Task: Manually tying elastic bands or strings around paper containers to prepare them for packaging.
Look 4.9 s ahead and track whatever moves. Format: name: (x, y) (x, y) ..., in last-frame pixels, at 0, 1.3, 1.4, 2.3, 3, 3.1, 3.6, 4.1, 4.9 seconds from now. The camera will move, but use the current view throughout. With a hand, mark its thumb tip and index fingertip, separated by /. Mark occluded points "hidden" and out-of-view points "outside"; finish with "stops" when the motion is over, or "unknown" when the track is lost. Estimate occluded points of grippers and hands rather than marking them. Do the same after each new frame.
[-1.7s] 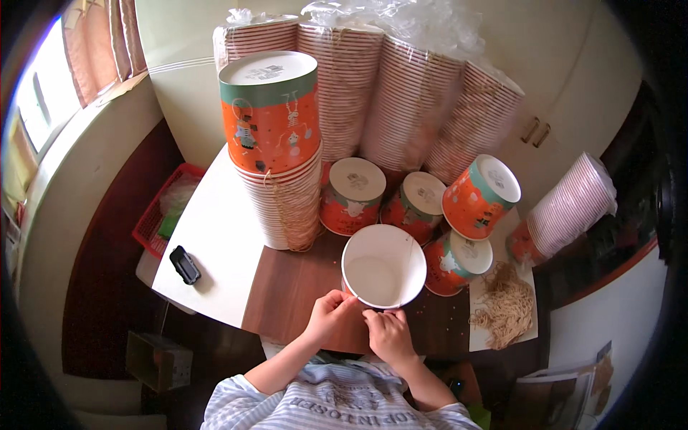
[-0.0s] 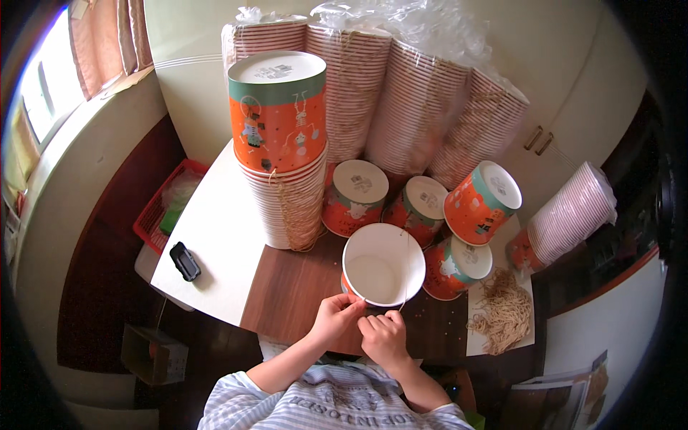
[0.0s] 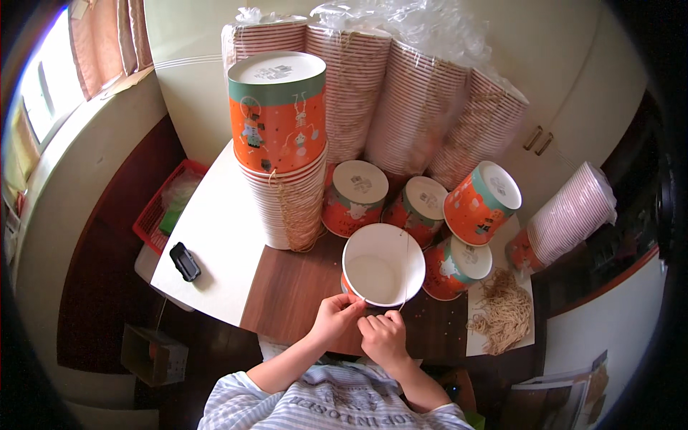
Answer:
orange and green paper bucket: (383, 268) (349, 322) (334, 301) (281, 74) (281, 99) stops
piece of tan twine: (371, 309) (383, 265) (377, 233) (313, 136) (301, 172) (301, 173) (307, 174) (301, 174) hidden
left hand: (362, 301)/(363, 303) (284, 271)/(291, 273) (262, 241)/(270, 247) (232, 108)/(242, 107) (234, 121)/(243, 120) (233, 122)/(242, 122) (235, 127)/(243, 126) (236, 130)/(244, 129) (236, 114)/(244, 99)
right hand: (367, 325)/(368, 330) (398, 263)/(397, 260) (396, 239)/(391, 239) (335, 133)/(330, 132) (315, 189)/(315, 177) (317, 188)/(316, 177) (326, 183)/(327, 172) (305, 183)/(314, 163) (313, 155)/(331, 132)

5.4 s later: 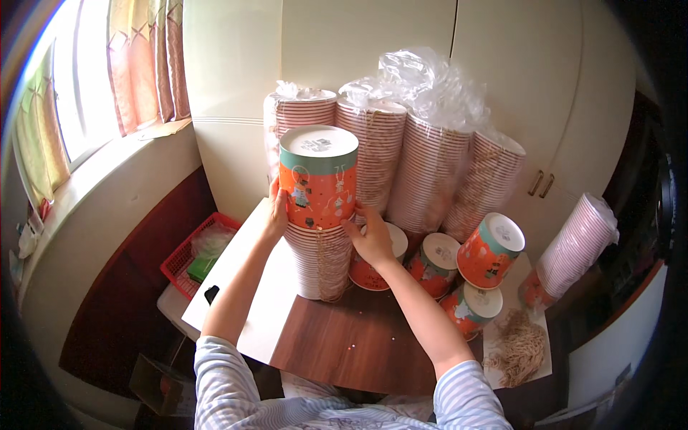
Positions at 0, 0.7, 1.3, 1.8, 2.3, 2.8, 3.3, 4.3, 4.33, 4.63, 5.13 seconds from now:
orange and green paper bucket: (490, 250) (492, 250) (448, 298) (432, 307) (389, 340) (391, 348) (387, 357) stops
left hand: (281, 185)/(284, 169) (305, 321)/(306, 317) (362, 328)/(361, 305) (377, 314)/(373, 287) (365, 310)/(363, 306) (380, 316)/(374, 313) (393, 325)/(379, 324) (405, 328)/(390, 323) (406, 328)/(389, 323) (407, 328)/(388, 323) (394, 326)/(384, 310)
right hand: (344, 222)/(359, 201) (492, 249)/(501, 239) (507, 281)/(499, 278) (470, 307)/(457, 297) (427, 336)/(419, 330) (426, 346)/(421, 318) (420, 339)/(406, 325) (423, 337)/(408, 325) (424, 337)/(408, 325) (425, 326)/(407, 326) (423, 347)/(420, 344)

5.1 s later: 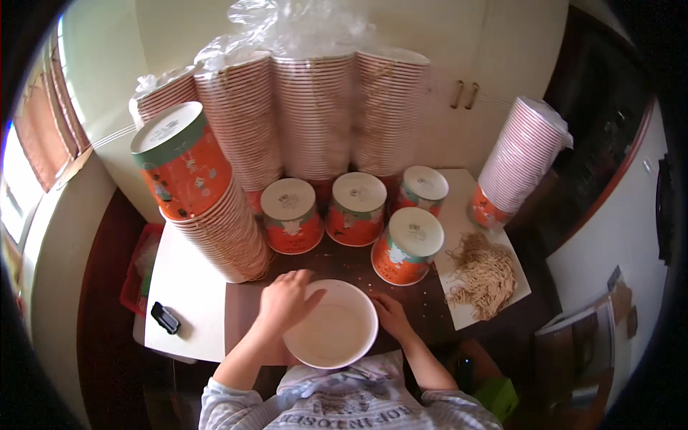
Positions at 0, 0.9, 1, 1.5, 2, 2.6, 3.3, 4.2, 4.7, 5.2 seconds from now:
orange and green paper bucket: (331, 324) (329, 319) (329, 319) (329, 319) (327, 327) (345, 296) (347, 310) (361, 299) stops
piece of tan twine: hidden hidden hidden (502, 229) (463, 207) (375, 248) (367, 272) (339, 277) (333, 285) (331, 284)
left hand: (321, 291)/(306, 276) (257, 360)/(250, 351) (252, 362)/(246, 352) (276, 323)/(267, 312) (285, 319)/(283, 309) (306, 301)/(298, 291) (319, 336)/(302, 325) (323, 297)/(320, 291) (327, 301)/(323, 292) (322, 295)/(323, 280)
right hand: (372, 301)/(368, 297) (449, 267)/(448, 261) (455, 251)/(456, 248) (524, 181)/(521, 183) (477, 128)/(477, 124) (375, 256)/(376, 249) (339, 281)/(340, 280) (334, 282)/(338, 284) stops

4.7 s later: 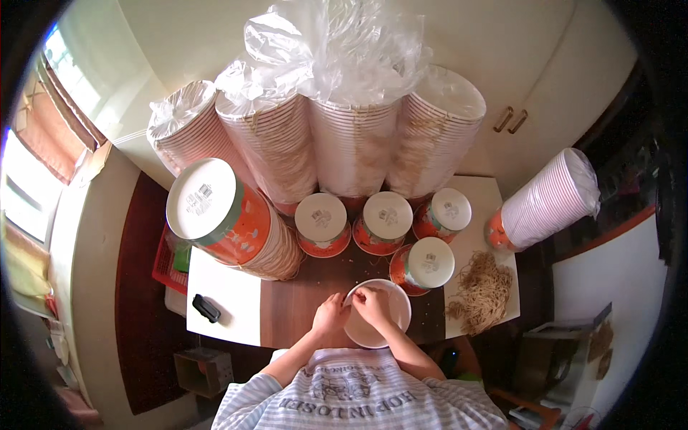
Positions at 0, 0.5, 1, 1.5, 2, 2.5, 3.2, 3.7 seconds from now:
right hand: (355, 295)/(357, 293) (355, 294)/(355, 293) (358, 297)/(359, 297) (359, 298)/(358, 298) (364, 300)/(365, 299) (373, 304)/(373, 299) (361, 302)/(363, 298) (352, 318)/(355, 317)

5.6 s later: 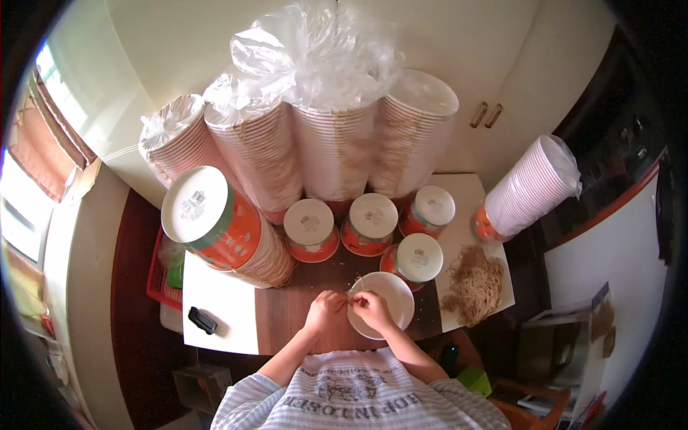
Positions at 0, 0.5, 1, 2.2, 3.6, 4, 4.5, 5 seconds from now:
piece of tan twine: (353, 295) (351, 295) (349, 295) (351, 298) (349, 298) (347, 301) (348, 308) (347, 311)

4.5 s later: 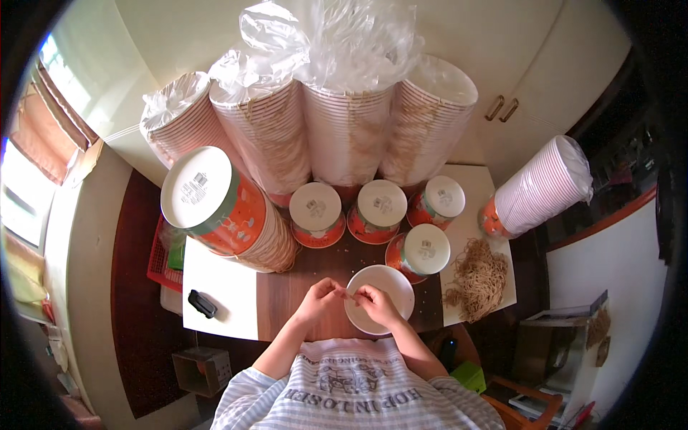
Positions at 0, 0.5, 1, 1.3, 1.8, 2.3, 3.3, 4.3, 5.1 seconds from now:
orange and green paper bucket: (380, 300) (380, 300) (380, 300) (380, 300) (380, 300) (380, 300) (385, 284) (369, 262) (371, 262)
piece of tan twine: (350, 297) (350, 300) (349, 298) (348, 298) (347, 299) (358, 303) (342, 301) (350, 305) (356, 311)
left hand: (341, 291)/(343, 291) (345, 302)/(345, 298) (346, 303)/(345, 299) (343, 302)/(343, 297) (341, 299)/(341, 295) (332, 298)/(332, 292) (333, 313)/(337, 317) (344, 309)/(348, 311) (353, 293)/(356, 295)
right hand: (355, 296)/(355, 296) (353, 299)/(353, 300) (354, 297)/(354, 297) (352, 298)/(353, 297) (352, 302)/(351, 301) (365, 308)/(371, 307) (347, 336)/(345, 333) (355, 345)/(358, 342) (367, 341)/(368, 336)

